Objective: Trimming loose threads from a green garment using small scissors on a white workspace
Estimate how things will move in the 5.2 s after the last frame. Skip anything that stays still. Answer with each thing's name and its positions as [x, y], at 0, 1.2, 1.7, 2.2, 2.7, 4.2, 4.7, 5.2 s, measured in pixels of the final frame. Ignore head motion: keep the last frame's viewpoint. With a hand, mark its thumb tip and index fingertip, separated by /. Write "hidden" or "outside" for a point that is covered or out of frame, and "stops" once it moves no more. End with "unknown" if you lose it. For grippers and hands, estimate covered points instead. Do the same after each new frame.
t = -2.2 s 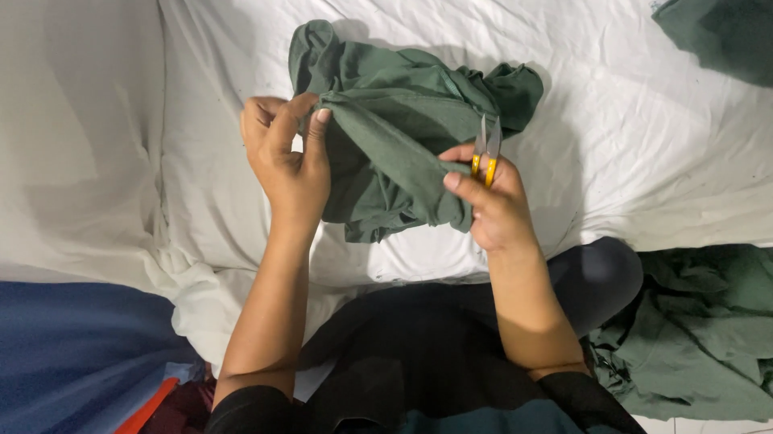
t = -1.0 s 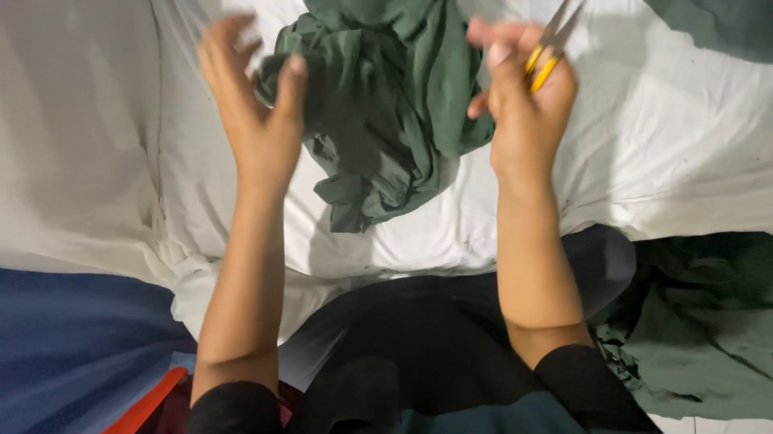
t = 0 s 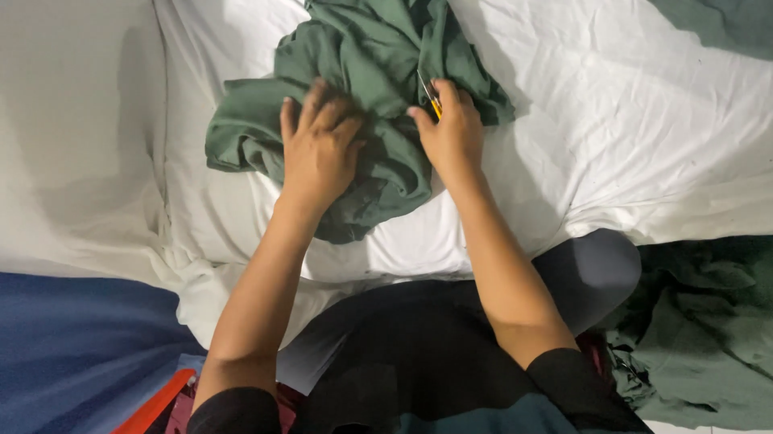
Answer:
green T-shirt: [368, 108] [394, 112] [321, 47] [332, 90] [368, 107] [365, 119] [353, 116] [362, 116]
yellow-handled thread snips: [432, 99] [494, 84] [248, 136] [413, 136] [565, 86] [464, 93] [464, 146] [491, 150]
left hand: [359, 143]/[359, 120] [371, 196]/[350, 178] [287, 133]/[255, 104] [286, 77]/[323, 60] [249, 90]/[273, 95] [351, 112]/[341, 117] [319, 211]/[324, 199] [339, 196]/[343, 157]
right hand: [412, 109]/[434, 85] [452, 82]/[499, 68] [301, 98]/[275, 63] [386, 146]/[386, 131] [511, 92]/[507, 95] [440, 98]/[442, 88] [433, 142]/[438, 136] [460, 164]/[462, 178]

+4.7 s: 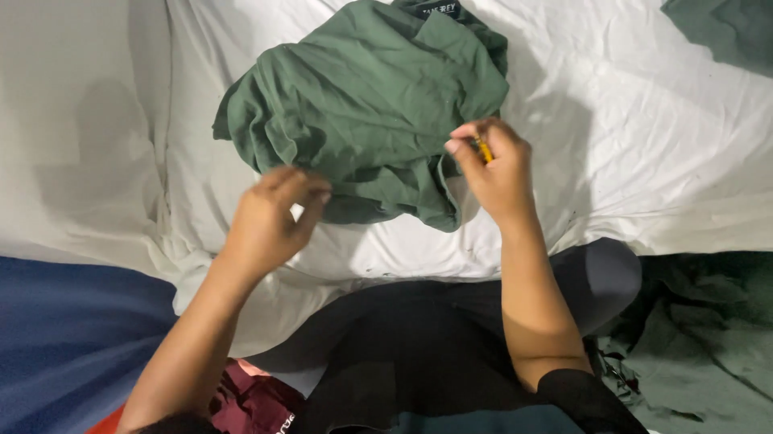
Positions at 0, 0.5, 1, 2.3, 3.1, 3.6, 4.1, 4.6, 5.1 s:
green T-shirt: [368, 108] [376, 109] [373, 110] [369, 100] [366, 72] [367, 79] [362, 88] [352, 94] [352, 94]
yellow-handled thread snips: [481, 146] [508, 152] [455, 175] [502, 124] [544, 133] [505, 149] [538, 138] [464, 161] [433, 175]
left hand: [328, 205]/[335, 193] [348, 190]/[355, 150] [341, 199]/[312, 153] [223, 124]/[203, 111] [199, 139]/[205, 131] [295, 162]/[294, 120] [242, 146]/[237, 144] [264, 137]/[257, 132] [332, 275]/[329, 259]
right hand: [448, 140]/[454, 135] [475, 164]/[476, 179] [443, 193]/[452, 154] [482, 138]/[505, 124] [514, 144]/[543, 137] [485, 166]/[498, 141] [515, 142]/[520, 131] [442, 156]/[451, 154] [410, 165]/[413, 164]

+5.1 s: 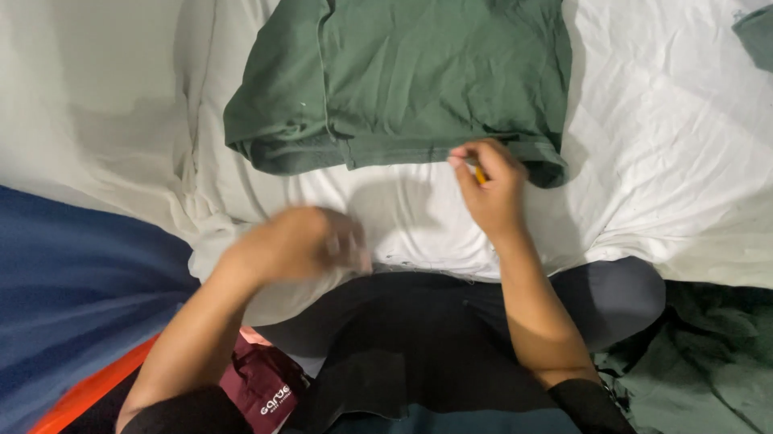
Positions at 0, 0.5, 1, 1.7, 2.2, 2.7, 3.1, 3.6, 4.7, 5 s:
green T-shirt: [408, 78] [406, 68] [401, 70] [406, 55] [402, 49] stops
yellow-handled thread snips: [476, 170] [369, 130] [369, 132] [418, 101] [392, 115] [387, 111] [387, 112] [409, 108] [451, 90] [443, 98]
left hand: [361, 258]/[357, 242] [292, 105]/[297, 108] [348, 237]/[345, 227] [368, 113]/[360, 107] [370, 94]/[375, 90] [375, 99]/[379, 92] [374, 101]/[380, 94] [370, 98]/[374, 89] [360, 98]/[363, 99] [353, 88]/[359, 97]
right hand: [453, 156]/[457, 156] [357, 133]/[364, 121] [352, 135]/[358, 119] [390, 97]/[387, 103] [396, 127]/[389, 112] [385, 124]/[386, 103] [387, 125]/[388, 104] [411, 125]/[400, 109] [433, 91]/[428, 91] [421, 100]/[420, 96]

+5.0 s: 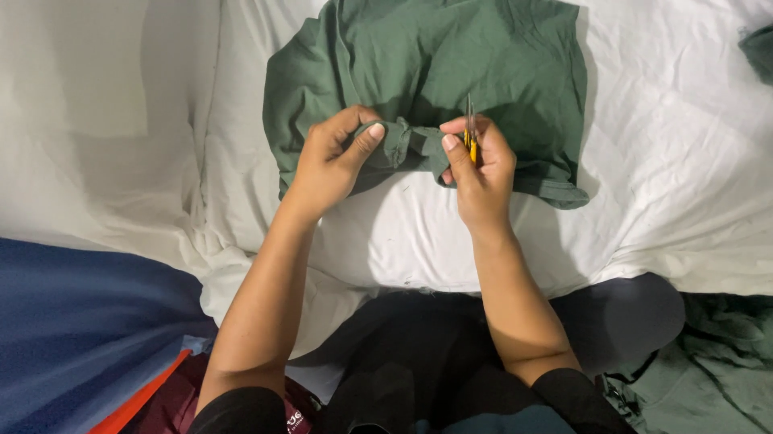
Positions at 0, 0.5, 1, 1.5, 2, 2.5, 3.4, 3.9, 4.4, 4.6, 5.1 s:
yellow-handled thread snips: [471, 133] [458, 157] [446, 158] [488, 144] [430, 155] [456, 134] [450, 178] [445, 155] [428, 155] [442, 150] [454, 152]
left hand: [379, 126]/[385, 134] [402, 157]/[397, 122] [409, 158]/[405, 132] [398, 142]/[393, 121] [405, 154]/[401, 127] [405, 157]/[404, 132] [396, 138]/[395, 121] [400, 140]/[394, 120] [402, 142]/[392, 134] [414, 161]/[407, 144] [412, 155]/[407, 150]
right hand: [449, 135]/[447, 130] [435, 149]/[436, 147] [418, 153]/[426, 147] [458, 149]/[462, 148] [408, 156]/[414, 148] [437, 143]/[432, 151] [422, 167]/[427, 164] [431, 148]/[426, 150] [416, 150]/[416, 150] [426, 149]/[422, 153] [453, 167]/[439, 143]

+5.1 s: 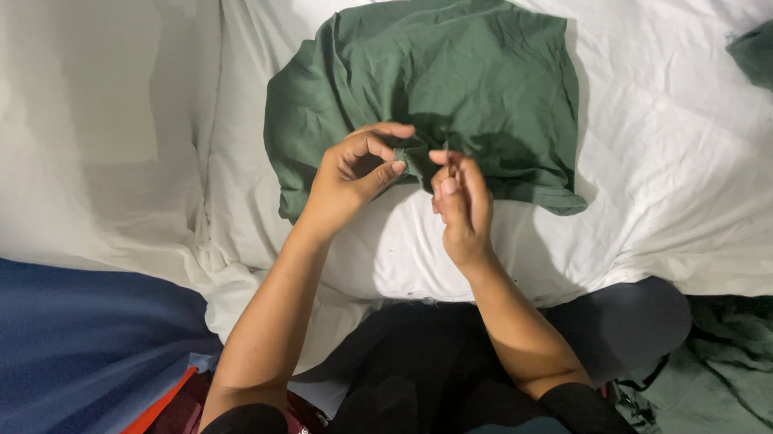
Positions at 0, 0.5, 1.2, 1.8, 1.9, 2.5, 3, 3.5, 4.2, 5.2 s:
yellow-handled thread snips: [451, 163] [419, 174] [420, 169] [426, 173] [421, 174] [420, 170] [443, 185] [458, 165] [500, 148] [442, 175]
left hand: [409, 167]/[404, 163] [407, 164]/[400, 163] [410, 163]/[401, 162] [411, 164]/[403, 161] [412, 164]/[405, 161] [411, 164]/[406, 163] [409, 164]/[406, 161] [415, 177]/[413, 165] [407, 167]/[406, 160] [398, 154]/[408, 149]
right hand: [449, 178]/[435, 155] [421, 192]/[425, 169] [425, 184]/[427, 166] [423, 186]/[429, 167] [420, 187]/[426, 167] [424, 184]/[424, 166] [422, 187]/[436, 164] [441, 170]/[438, 168] [476, 155]/[473, 151] [418, 181]/[425, 173]

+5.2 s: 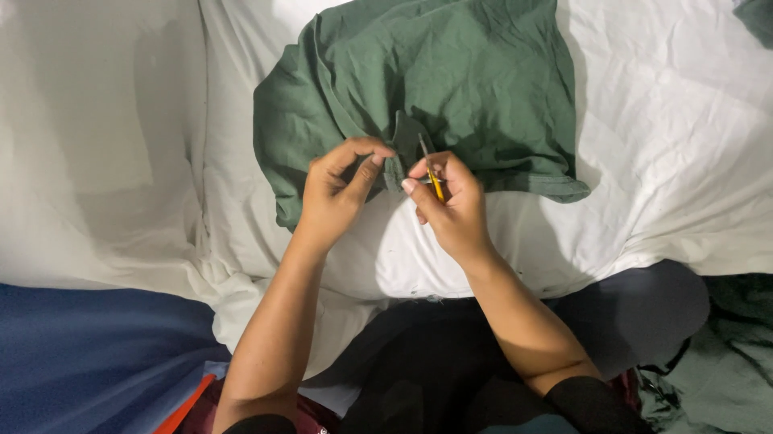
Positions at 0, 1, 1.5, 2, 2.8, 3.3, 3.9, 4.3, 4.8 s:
yellow-handled thread snips: [432, 172] [436, 169] [418, 174] [409, 173] [406, 172] [433, 169] [430, 146] [432, 162] [426, 161]
left hand: [384, 154]/[393, 149] [401, 174]/[392, 158] [397, 165]/[396, 152] [400, 167]/[397, 164] [399, 168]/[396, 166] [399, 165]/[395, 163] [405, 177]/[407, 163] [398, 168]/[398, 171] [398, 163]/[403, 166]
right hand: [409, 180]/[415, 171] [422, 176]/[421, 164] [423, 189]/[424, 166] [413, 188]/[415, 166] [412, 187]/[414, 168] [432, 179]/[430, 160] [417, 163]/[415, 168] [413, 172]/[414, 164] [433, 175]/[425, 161]

